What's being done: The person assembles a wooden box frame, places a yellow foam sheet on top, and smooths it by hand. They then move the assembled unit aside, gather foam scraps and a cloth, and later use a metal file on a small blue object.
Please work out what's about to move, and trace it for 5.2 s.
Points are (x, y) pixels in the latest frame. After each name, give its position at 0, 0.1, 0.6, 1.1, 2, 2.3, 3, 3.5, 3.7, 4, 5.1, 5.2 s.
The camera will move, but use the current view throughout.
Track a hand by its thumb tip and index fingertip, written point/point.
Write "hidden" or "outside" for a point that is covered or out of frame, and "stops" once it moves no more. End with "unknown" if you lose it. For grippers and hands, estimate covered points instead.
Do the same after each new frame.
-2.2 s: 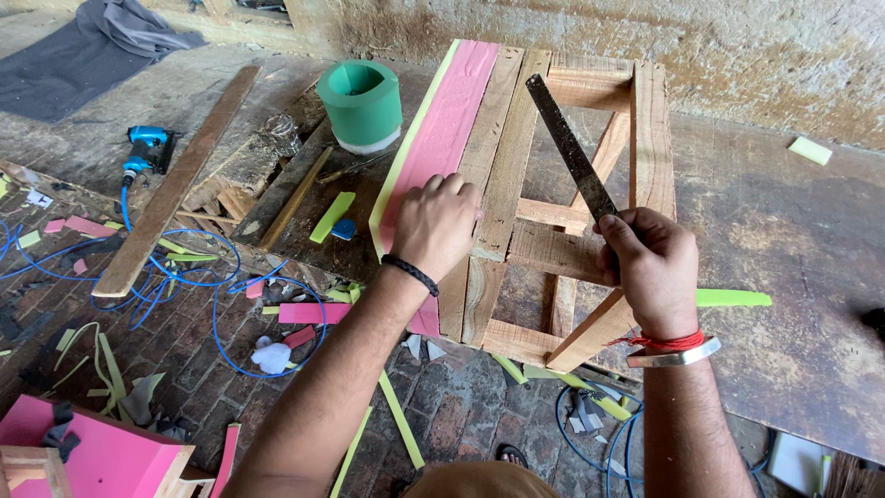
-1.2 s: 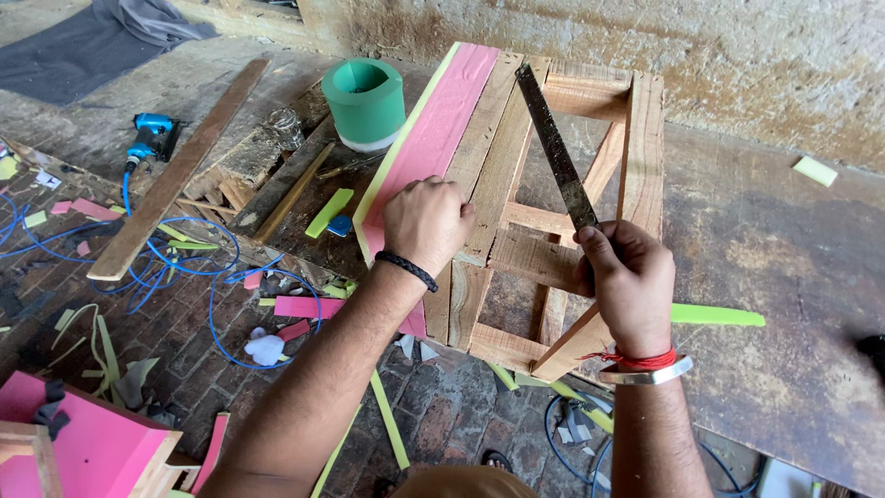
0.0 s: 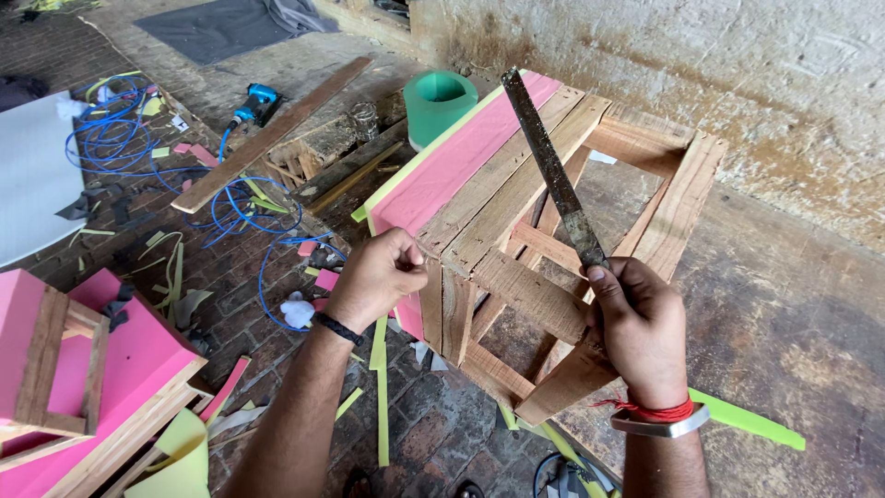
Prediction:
wooden box frame with yellow and pink foam top: (532, 232) (530, 233) (533, 221) (533, 221) (492, 236) (479, 246) (492, 254) (488, 254) (498, 244) (520, 238) (555, 198) (544, 189)
long flat metal blade: (556, 177) (553, 177) (559, 172) (613, 174) (613, 384) (618, 342) (557, 374) (600, 350) (652, 359) (719, 316) (516, 167) (511, 158)
left hand: (425, 272)/(418, 264) (419, 275)/(413, 263) (426, 275)/(440, 263) (526, 292)/(523, 268) (548, 322)/(540, 282) (545, 326)/(537, 288) (530, 326)/(549, 271) (515, 329)/(543, 267) (521, 327)/(544, 264) (552, 306)/(554, 277) (524, 270)/(525, 255) (491, 246)/(497, 243)
right hand: (594, 272)/(587, 283) (593, 272)/(586, 281) (604, 265)/(596, 274) (637, 264)/(618, 270) (543, 488)/(587, 465) (567, 436)/(599, 417) outside/(535, 474) (555, 487)/(582, 461) (600, 488)/(624, 460) (685, 434)/(699, 402) (588, 201)/(590, 207) (563, 195)/(569, 195)

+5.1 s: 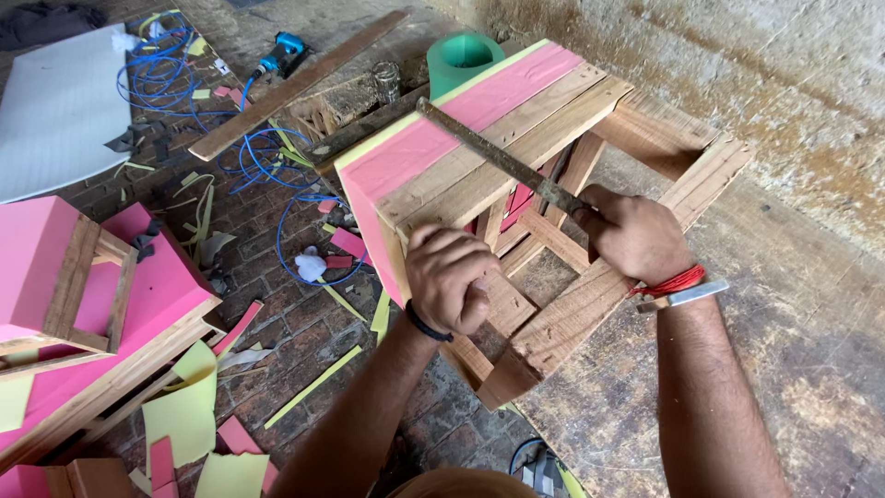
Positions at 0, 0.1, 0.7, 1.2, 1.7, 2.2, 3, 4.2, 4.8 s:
wooden box frame with yellow and pink foam top: (532, 208) (526, 196) (516, 183) (505, 182) (513, 184) (568, 188) (591, 295) (591, 283) (591, 283)
long flat metal blade: (509, 163) (501, 153) (458, 131) (486, 119) (485, 134) (549, 156) (552, 254) (529, 329) (861, 420)
left hand: (481, 283)/(494, 264) (457, 249)/(471, 246) (443, 217)/(438, 218) (447, 230)/(442, 222) (418, 194)/(390, 139) (429, 224)/(396, 141) (418, 255)/(400, 219) (389, 213)/(401, 205) (663, 422)/(681, 346)
right hand: (581, 212)/(585, 218) (551, 203)/(562, 202) (500, 180)/(512, 187) (554, 176)/(555, 161) (537, 180)/(546, 166) (585, 272)/(601, 255) (587, 371)/(588, 355) (557, 448)/(540, 443) outside

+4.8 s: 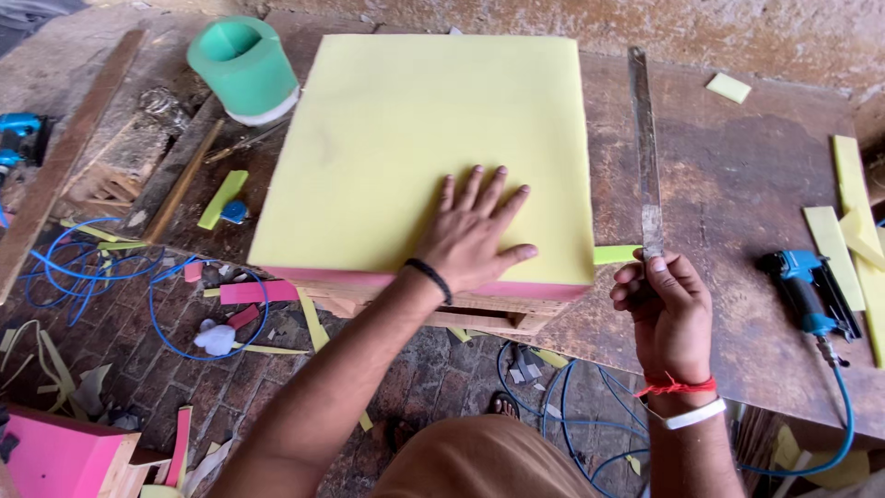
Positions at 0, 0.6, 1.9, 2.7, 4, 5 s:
long flat metal blade: (646, 159) (580, 258) hidden hidden hidden (579, 321)
left hand: (538, 247)/(523, 183) (524, 238)/(511, 183) (390, 104)/(380, 66) (423, 82)/(401, 45) (404, 48)/(377, 15) (490, 207)/(469, 142)
right hand: (661, 261)/(641, 259) (574, 288)/(569, 296) (464, 113)/(480, 77) (452, 78)/(477, 44) (453, 73)/(463, 41) (517, 206)/(540, 154)

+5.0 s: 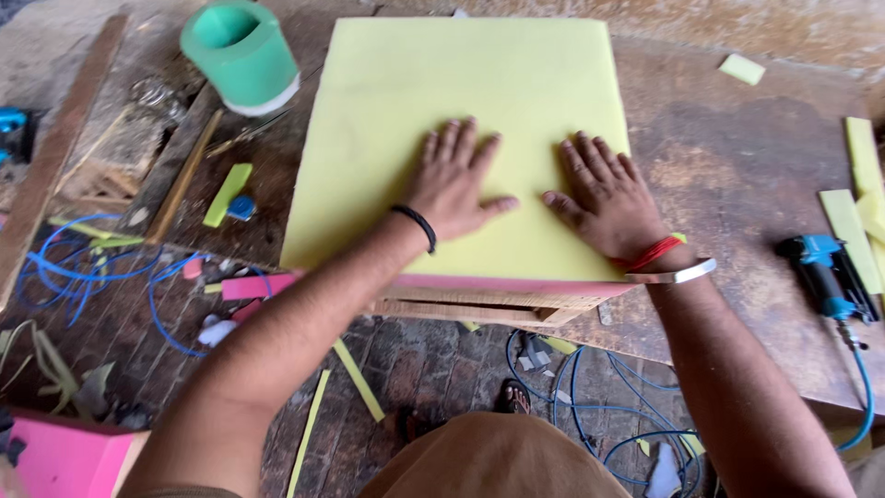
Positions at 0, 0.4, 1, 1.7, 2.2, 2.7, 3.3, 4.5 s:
left hand: (516, 198)/(493, 129) (521, 233)/(506, 165) (393, 208)/(353, 153) (417, 104)/(392, 62) (419, 107)/(394, 62) (432, 51)/(413, 16) (432, 30)/outside (562, 232)/(528, 170)
right hand: (547, 197)/(568, 141) (546, 200)/(569, 144) (544, 193)/(562, 137) (551, 212)/(528, 182) (465, 133)/(472, 77) (433, 77)/(452, 36) (456, 64)/(472, 26) (532, 43)/(566, 5)

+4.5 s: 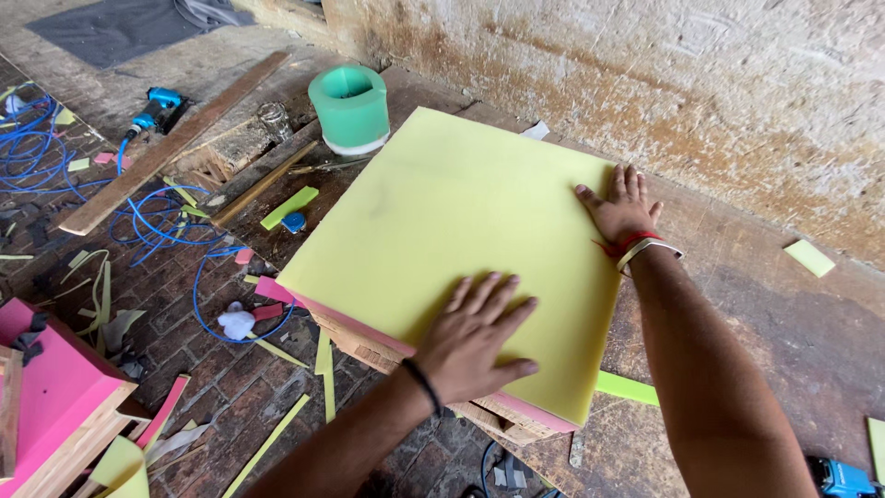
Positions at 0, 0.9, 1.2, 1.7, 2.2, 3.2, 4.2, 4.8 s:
wooden box frame with yellow and pink foam top: (463, 270) (463, 270) (463, 270) (463, 270) (463, 270) (411, 263) (403, 220) (334, 254)
left hand: (537, 366)/(529, 295) (440, 226)/(442, 170) (462, 202)/(463, 158) (424, 292)/(430, 232) (408, 282)/(397, 239) (279, 278)/(296, 248) (290, 279)/(246, 256) (196, 353)/(187, 311)
right hand: (576, 185)/(622, 162) (505, 353)/(565, 301) (516, 346)/(592, 307) (516, 340)/(584, 301) (507, 345)/(533, 287) (432, 375)/(462, 349) (441, 192)/(452, 196) unknown

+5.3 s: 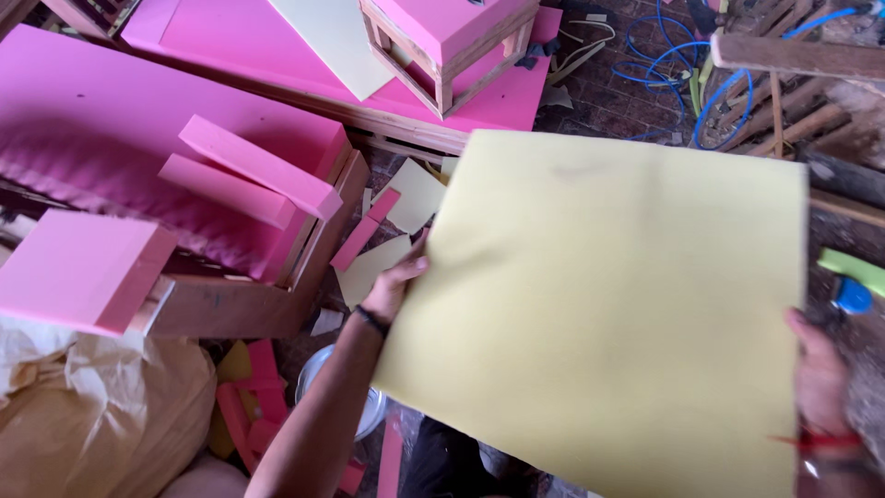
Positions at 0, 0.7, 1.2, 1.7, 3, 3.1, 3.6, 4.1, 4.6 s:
wooden box frame with yellow and pink foam top: (608, 311) (413, 224) (412, 211) stops
left hand: (428, 269)/(449, 224) (398, 243)/(384, 231) (466, 287)/(458, 294) (480, 224)/(457, 214) (441, 346)/(385, 285) (450, 338)/(406, 276) (466, 248)/(436, 252) (568, 195)/(529, 144) (578, 162)/(551, 135)
right hand: (808, 314)/(787, 300) (551, 207)/(540, 214) (554, 248)/(543, 251) (445, 195)/(432, 198) (368, 280)/(320, 302) (396, 265)/(341, 291) (450, 194)/(392, 251) (542, 115)/(470, 123) (588, 120)/(542, 154)

